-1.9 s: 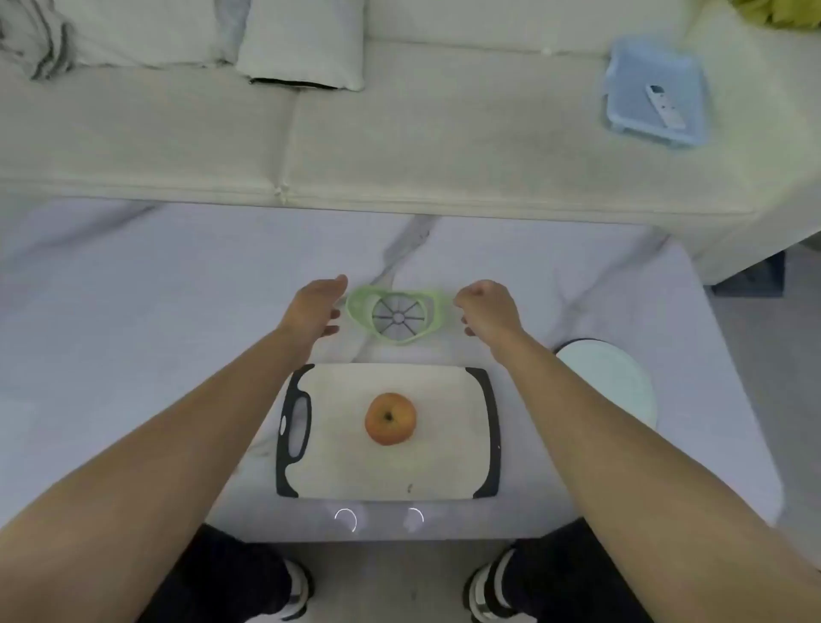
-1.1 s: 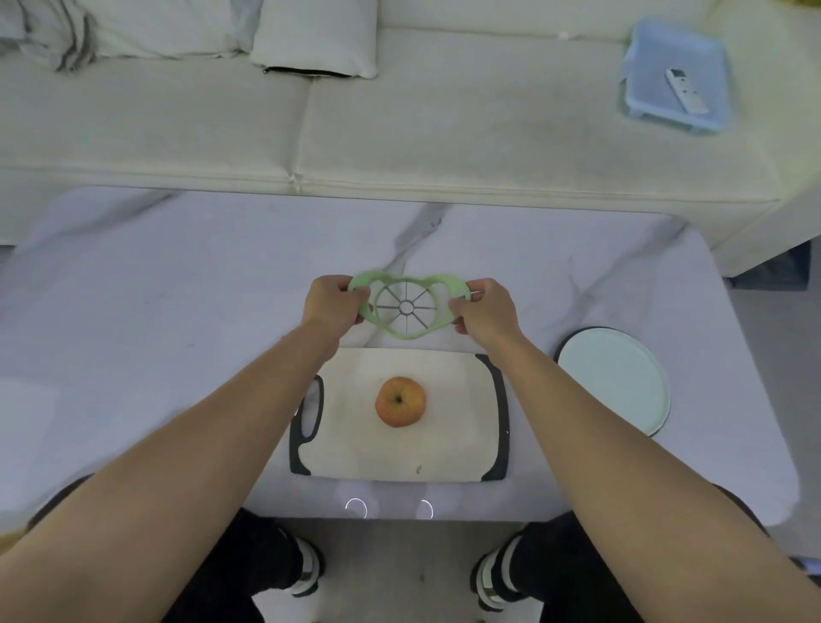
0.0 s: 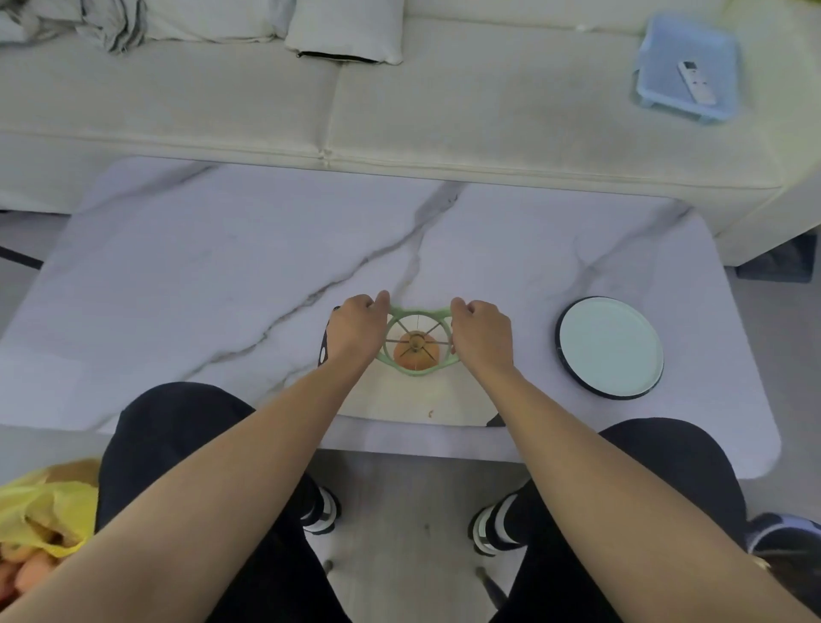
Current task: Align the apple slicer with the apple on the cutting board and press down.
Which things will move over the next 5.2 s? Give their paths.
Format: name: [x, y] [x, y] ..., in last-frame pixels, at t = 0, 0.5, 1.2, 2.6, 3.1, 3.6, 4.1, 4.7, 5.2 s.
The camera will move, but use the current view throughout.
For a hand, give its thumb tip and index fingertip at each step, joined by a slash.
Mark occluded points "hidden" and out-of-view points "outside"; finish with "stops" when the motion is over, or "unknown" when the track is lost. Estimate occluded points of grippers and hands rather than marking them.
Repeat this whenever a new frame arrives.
left hand: [379, 297]/[373, 325] [381, 306]/[371, 333] [380, 309]/[373, 335] [381, 312]/[377, 338] [381, 312]/[385, 336] [382, 312]/[371, 336] [381, 311]/[378, 338] [381, 310]/[375, 338] [384, 317]/[375, 343]

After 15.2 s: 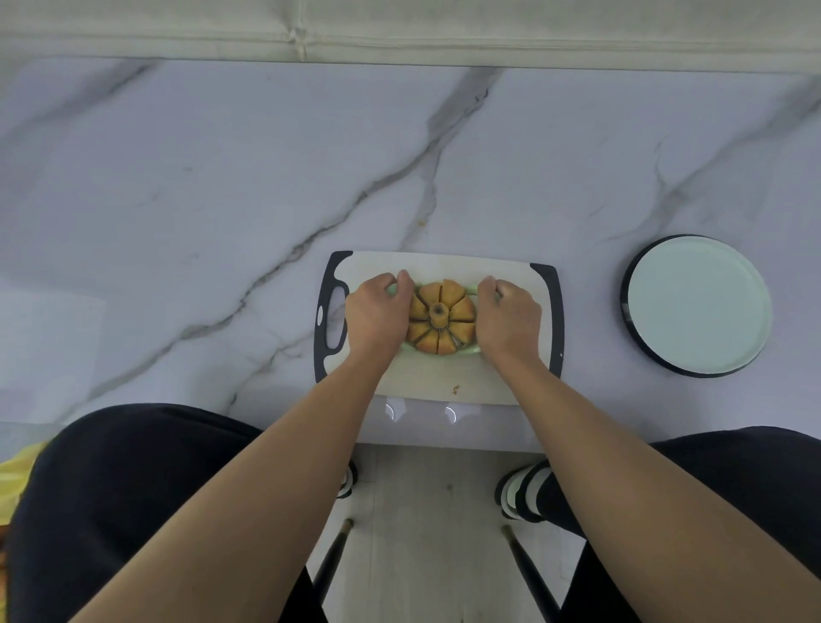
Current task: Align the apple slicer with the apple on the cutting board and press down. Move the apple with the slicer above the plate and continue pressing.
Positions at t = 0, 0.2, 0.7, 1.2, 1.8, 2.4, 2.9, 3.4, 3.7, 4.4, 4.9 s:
green apple slicer: [441, 320] [441, 320] [441, 320] [442, 319] [440, 319] [481, 312] [714, 290] [727, 314] [718, 312] [712, 312] [708, 311]
red-yellow apple: [440, 316] [440, 316] [440, 316] [440, 316] [440, 316] [480, 309] [720, 288] [730, 312] [720, 309] [715, 308] [713, 307]
left hand: [399, 276]/[383, 306] [399, 276]/[382, 304] [400, 276]/[386, 305] [400, 275]/[384, 306] [401, 272]/[384, 305] [444, 252]/[424, 294] [726, 223]/[656, 249] [744, 290]/[689, 276] [725, 291]/[680, 275] [714, 293]/[675, 281] [710, 292]/[670, 281]
right hand: [494, 279]/[496, 313] [493, 278]/[494, 313] [493, 278]/[496, 313] [493, 279]/[496, 313] [491, 274]/[491, 313] [545, 267]/[536, 313] outside/[775, 299] [761, 303]/[763, 315] [740, 302]/[754, 314] [730, 305]/[755, 308] [726, 307]/[746, 308]

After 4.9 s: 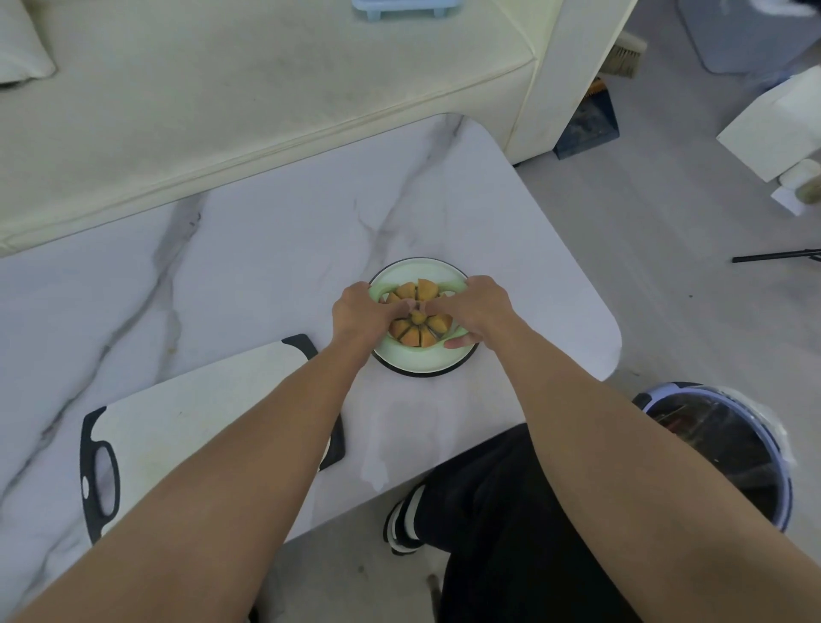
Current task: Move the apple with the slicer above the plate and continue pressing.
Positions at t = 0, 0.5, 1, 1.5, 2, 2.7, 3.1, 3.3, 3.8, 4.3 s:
left hand: [412, 304]/[381, 308] [411, 305]/[380, 309] [412, 306]/[380, 311] [399, 292]/[387, 308] [400, 292]/[389, 303] [409, 290]/[388, 311] [407, 282]/[387, 302] [410, 294]/[388, 303] [402, 314]/[390, 303] [422, 332]/[389, 303]
right hand: [420, 312]/[447, 302] [419, 314]/[448, 302] [419, 316]/[448, 306] [432, 293]/[451, 304] [434, 299]/[453, 301] [422, 291]/[453, 305] [432, 280]/[453, 300] [441, 289]/[454, 300] [441, 300]/[455, 302] [451, 324]/[461, 306]

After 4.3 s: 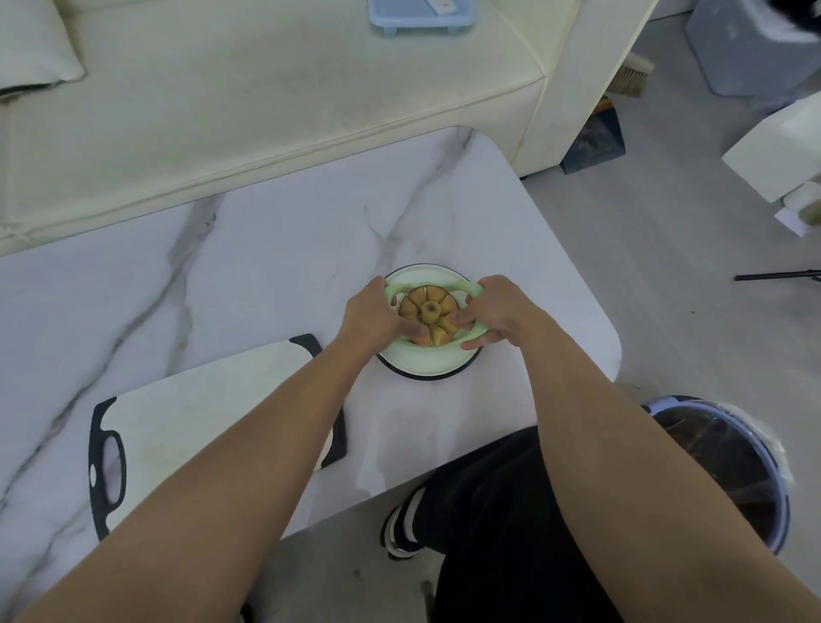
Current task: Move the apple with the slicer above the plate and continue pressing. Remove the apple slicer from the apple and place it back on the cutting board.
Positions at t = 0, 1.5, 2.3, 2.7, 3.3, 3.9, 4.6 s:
green apple slicer: [430, 316] [425, 308] [426, 306] [429, 305] [424, 298] [421, 295] [381, 299]
left hand: [427, 335]/[395, 306] [427, 305]/[396, 299] [422, 308]/[392, 299] [424, 299]/[390, 291] [415, 290]/[386, 290] [407, 284]/[379, 288] [350, 261]/[326, 291]
right hand: [455, 328]/[465, 311] [427, 301]/[454, 298] [423, 304]/[461, 297] [429, 302]/[469, 295] [423, 298]/[480, 272] [428, 285]/[477, 268] [433, 269]/[435, 268]

